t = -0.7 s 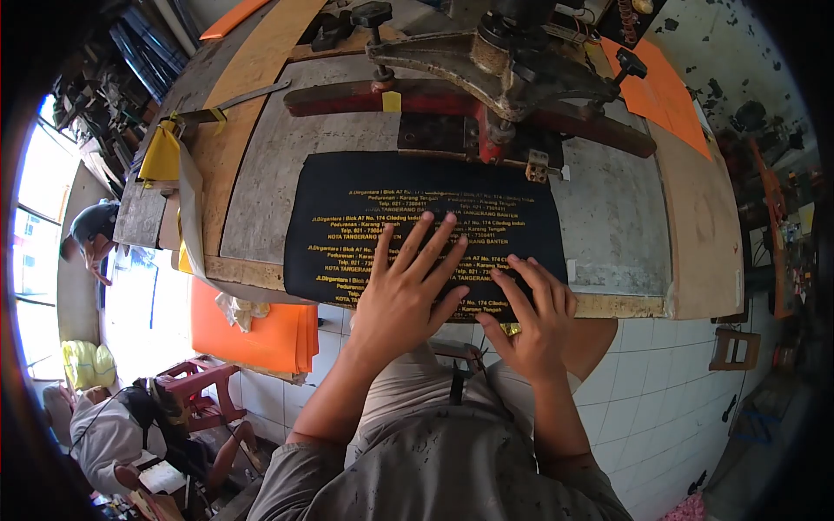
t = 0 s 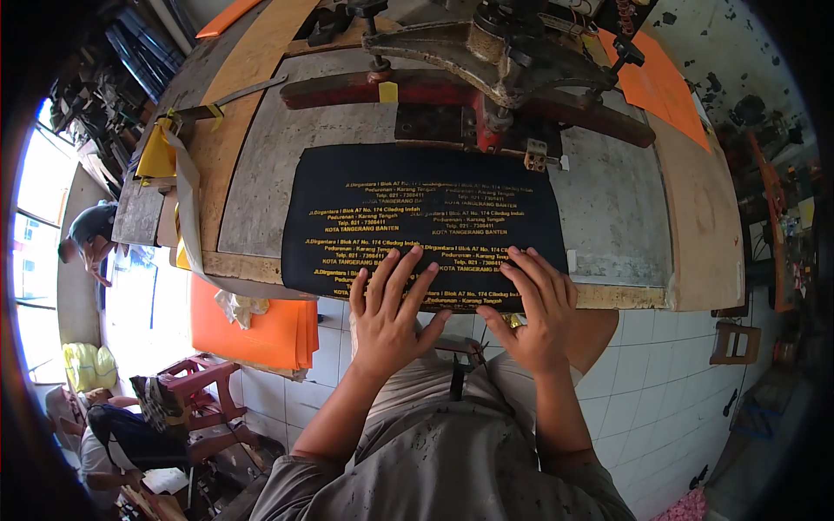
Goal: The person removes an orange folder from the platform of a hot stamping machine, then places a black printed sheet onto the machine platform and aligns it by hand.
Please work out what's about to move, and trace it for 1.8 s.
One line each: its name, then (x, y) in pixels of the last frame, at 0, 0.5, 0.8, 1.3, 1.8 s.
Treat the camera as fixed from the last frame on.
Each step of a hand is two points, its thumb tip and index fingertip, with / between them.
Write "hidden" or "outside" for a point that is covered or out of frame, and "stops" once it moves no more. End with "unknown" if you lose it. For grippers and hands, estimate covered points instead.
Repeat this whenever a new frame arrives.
left hand: (444, 311)/(432, 268) (442, 309)/(423, 262) (441, 304)/(424, 261) (442, 308)/(424, 262) (400, 305)/(390, 273)

